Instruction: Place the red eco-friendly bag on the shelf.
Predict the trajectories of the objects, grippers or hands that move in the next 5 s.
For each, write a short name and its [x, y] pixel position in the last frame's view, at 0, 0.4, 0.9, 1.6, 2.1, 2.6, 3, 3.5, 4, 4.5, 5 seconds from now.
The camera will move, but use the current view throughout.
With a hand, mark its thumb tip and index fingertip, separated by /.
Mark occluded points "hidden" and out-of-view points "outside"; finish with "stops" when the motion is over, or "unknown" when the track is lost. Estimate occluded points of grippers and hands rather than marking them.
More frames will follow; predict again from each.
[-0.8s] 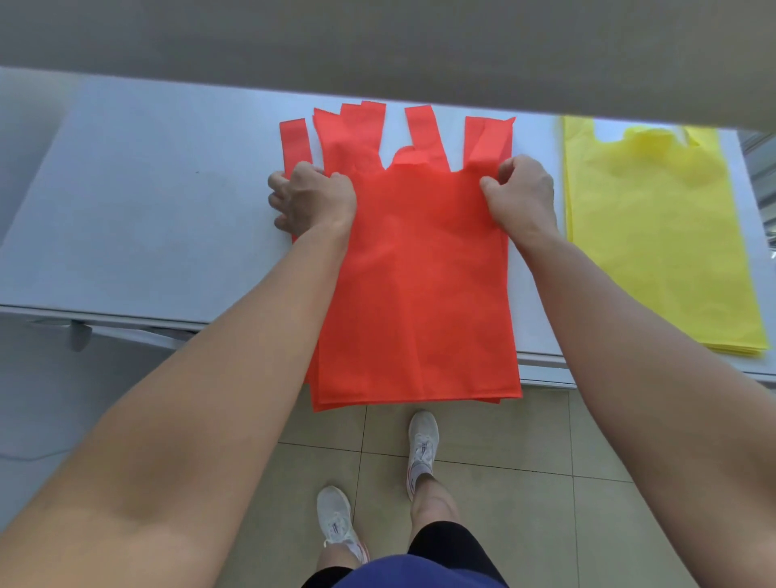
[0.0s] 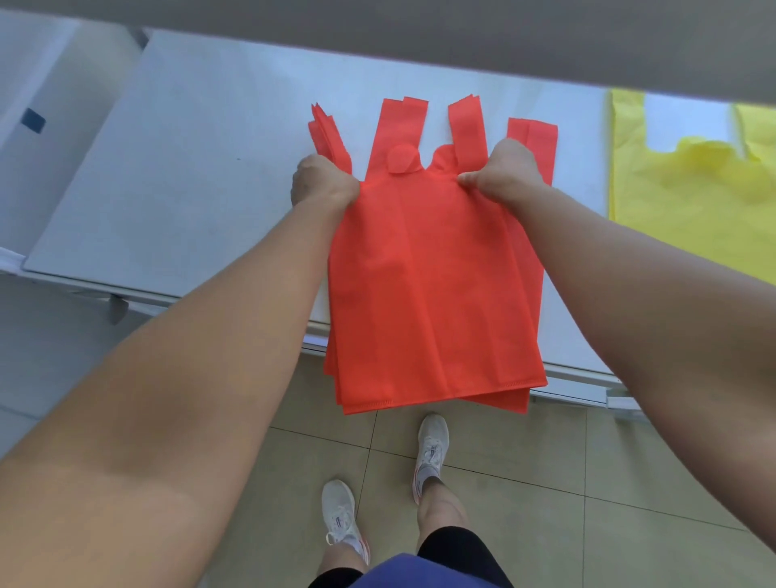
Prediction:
stack of red fabric bags: [430, 285] [431, 284] [428, 265] [438, 292] [445, 301] [454, 292] [456, 289] [456, 288] [456, 288] [444, 264] [441, 283]
left hand: [340, 188]/[317, 174] [356, 186]/[312, 169] [350, 156]/[350, 138] [386, 198]/[380, 164] [404, 199]/[407, 166] [429, 173]/[422, 160] [450, 163]/[442, 140] [434, 162]/[408, 129] [436, 155]/[402, 127] [402, 131]/[376, 89] [406, 165]/[403, 157]
right hand: [460, 174]/[488, 167] [471, 179]/[481, 146] [492, 136]/[500, 119] [505, 222]/[523, 234] [509, 200]/[511, 197] [556, 205]/[571, 181] [541, 198]/[570, 194] [537, 198]/[568, 195] [544, 189]/[563, 176] [532, 153]/[537, 145] [520, 167]/[516, 167]

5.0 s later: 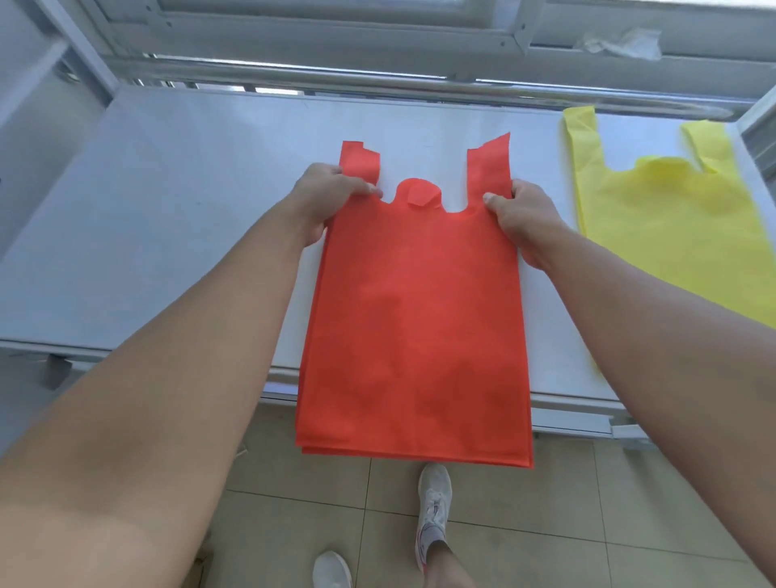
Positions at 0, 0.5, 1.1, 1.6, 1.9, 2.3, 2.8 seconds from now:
stack of red fabric bags: [418, 315] [412, 304] [413, 301] [411, 302] [410, 302] [403, 299] [430, 241]
left hand: [370, 197]/[368, 190] [347, 168]/[352, 160] [351, 160]/[332, 124] [338, 284]/[340, 255] [303, 373]/[279, 383] [318, 367]/[312, 368] [353, 301]/[329, 278]
right hand: [485, 192]/[482, 193] [482, 182]/[480, 185] [491, 188]/[496, 182] [492, 300]/[511, 269] [525, 389]/[549, 371] [500, 390]/[530, 355] [507, 326]/[529, 292]

